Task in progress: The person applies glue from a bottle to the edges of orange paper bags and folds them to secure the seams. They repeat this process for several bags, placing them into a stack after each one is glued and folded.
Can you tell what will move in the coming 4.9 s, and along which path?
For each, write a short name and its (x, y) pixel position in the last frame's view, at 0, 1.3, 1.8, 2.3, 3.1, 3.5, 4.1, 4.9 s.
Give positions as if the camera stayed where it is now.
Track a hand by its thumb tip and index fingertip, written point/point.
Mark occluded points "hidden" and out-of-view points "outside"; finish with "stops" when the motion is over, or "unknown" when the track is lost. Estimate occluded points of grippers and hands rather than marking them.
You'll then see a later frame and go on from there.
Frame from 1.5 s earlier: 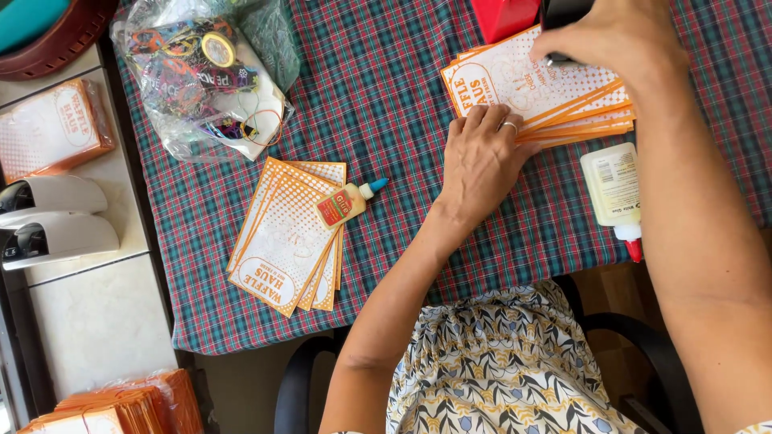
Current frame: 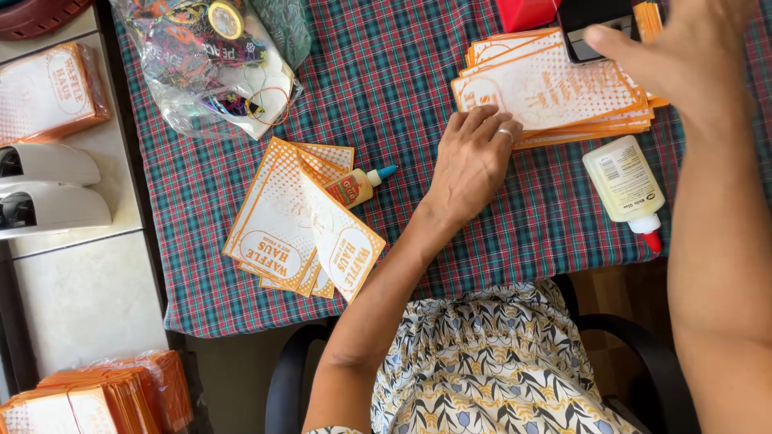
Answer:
small glue bottle with blue cap: (353, 188) (305, 196) (282, 214) stops
large glue bottle with red tip: (625, 184) (625, 184) (625, 184) (625, 184) (661, 172) (661, 171) (639, 167) (649, 168)
single orange and white paper bag: (543, 87) (378, 240) (384, 236) (423, 213) (430, 213) (448, 211) (468, 218) (453, 224)
left hand: (513, 134)/(516, 125) (346, 283)/(347, 278) (354, 280)/(349, 277) (432, 274)/(413, 263) (427, 253)/(415, 255) (415, 251)/(408, 249) (413, 232)/(410, 230) (467, 264)/(472, 249)

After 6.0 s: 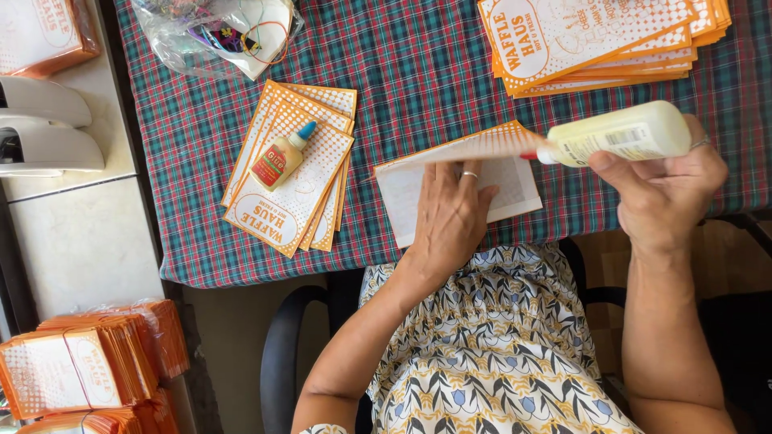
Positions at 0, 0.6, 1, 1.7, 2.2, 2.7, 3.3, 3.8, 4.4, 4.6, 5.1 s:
large glue bottle with red tip: (615, 136) (595, 111) (614, 158) (612, 163) (614, 189) (479, 231) (684, 135) (667, 140) stops
single orange and white paper bag: (458, 181) (453, 164) (450, 170) (450, 164) (450, 169) (446, 169) (462, 186) (456, 183) (454, 183) (454, 183) (457, 189)
left hand: (492, 182)/(480, 148) (502, 196)/(478, 136) (503, 197)/(478, 137) (503, 198)/(477, 138) (484, 183)/(482, 147) (462, 169)/(460, 190) (485, 291)/(480, 292) (423, 250)/(431, 235) (417, 252)/(430, 233) (422, 248)/(431, 234) (469, 183)/(467, 151)
right hand: (595, 153)/(638, 129) (575, 122)/(619, 99) (594, 171)/(632, 156) (596, 179)/(632, 157) (596, 201)/(638, 187) (472, 242)/(483, 226) (702, 121)/(718, 102) (529, 219)/(525, 210) (526, 212)/(521, 209) (521, 209)/(517, 201) (529, 214)/(502, 133)

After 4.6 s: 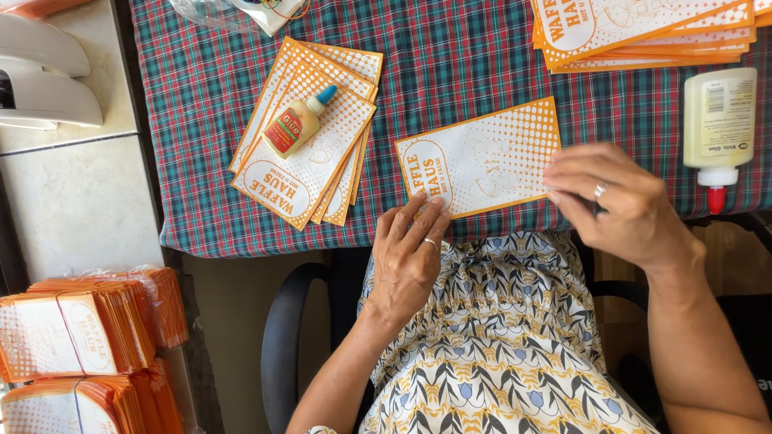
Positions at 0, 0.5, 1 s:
left hand: (438, 227)/(448, 213) (491, 162)/(494, 127) (395, 177)/(383, 139)
right hand: (546, 192)/(544, 182) (551, 198)/(533, 109) (553, 199)/(533, 107)

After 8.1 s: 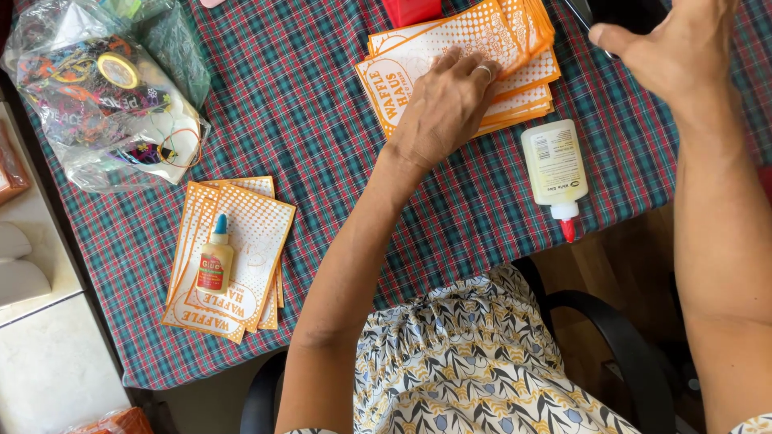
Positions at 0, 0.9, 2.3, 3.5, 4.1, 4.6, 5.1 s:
stack of orange and white paper bags: (461, 65) (460, 66) (457, 63) (448, 64) (435, 55) (387, 62) (409, 70)
left hand: (495, 79)/(486, 80) (490, 79)/(480, 65) (498, 80)/(486, 49) (478, 56)/(470, 32) (463, 40)/(460, 25) (286, 17)/(298, 17) (345, 65)/(349, 51)

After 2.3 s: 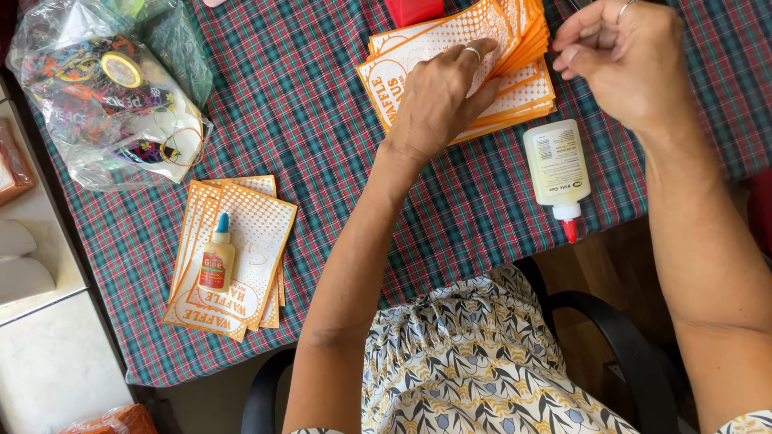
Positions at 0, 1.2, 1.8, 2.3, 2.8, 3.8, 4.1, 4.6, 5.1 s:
stack of orange and white paper bags: (458, 63) (449, 63) (436, 54) (387, 62) (410, 70) (474, 65) (482, 60) (481, 61) (475, 65)
left hand: (499, 79)/(487, 49) (479, 55)/(471, 31) (465, 40)/(461, 25) (286, 17)/(298, 17) (346, 65)/(350, 51) (376, 65)/(408, 52) (462, 99)/(459, 70) (467, 106)/(453, 98) (448, 92)/(449, 113)
right hand: (563, 49)/(561, 41) (535, 95)/(548, 69) (538, 85)/(550, 69) (564, 36)/(521, 36) (491, 119)/(493, 69) (603, 55)/(550, 40) (618, 52)/(602, 36) (610, 53)/(601, 44) (613, 52)/(603, 43)

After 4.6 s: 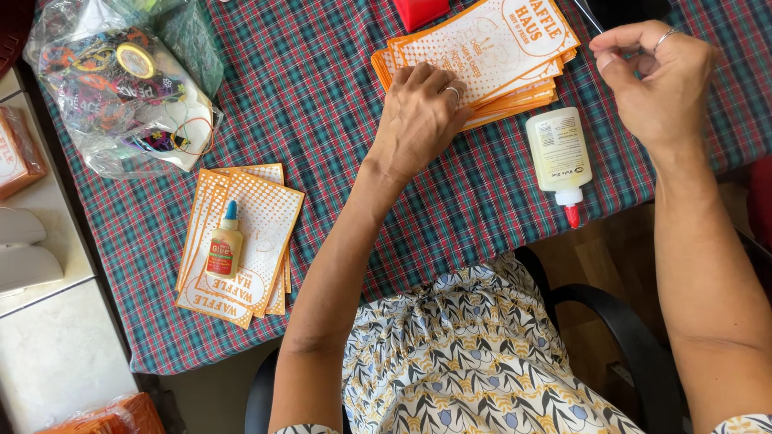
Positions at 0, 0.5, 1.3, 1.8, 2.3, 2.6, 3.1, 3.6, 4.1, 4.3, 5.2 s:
stack of orange and white paper bags: (480, 58) (475, 61) (474, 61) (478, 71) (471, 67) stops
left hand: (467, 102)/(453, 94) (448, 87)/(449, 108) (466, 95)/(447, 98) (391, 53)/(393, 57) (386, 85)/(376, 77) (388, 84)/(378, 80) (386, 70)/(379, 68) (385, 66)/(382, 64) (381, 66)/(383, 58) (383, 89)/(385, 83) (392, 94)/(393, 87)
right hand: (606, 49)/(596, 40) (609, 48)/(599, 40) (603, 50)/(597, 38) (491, 118)/(482, 80) (461, 106)/(446, 87) (432, 128)/(424, 92) (407, 140)/(409, 92) (419, 121)/(409, 81) (420, 94)/(422, 66) (425, 87)/(422, 54) (445, 88)/(416, 77)

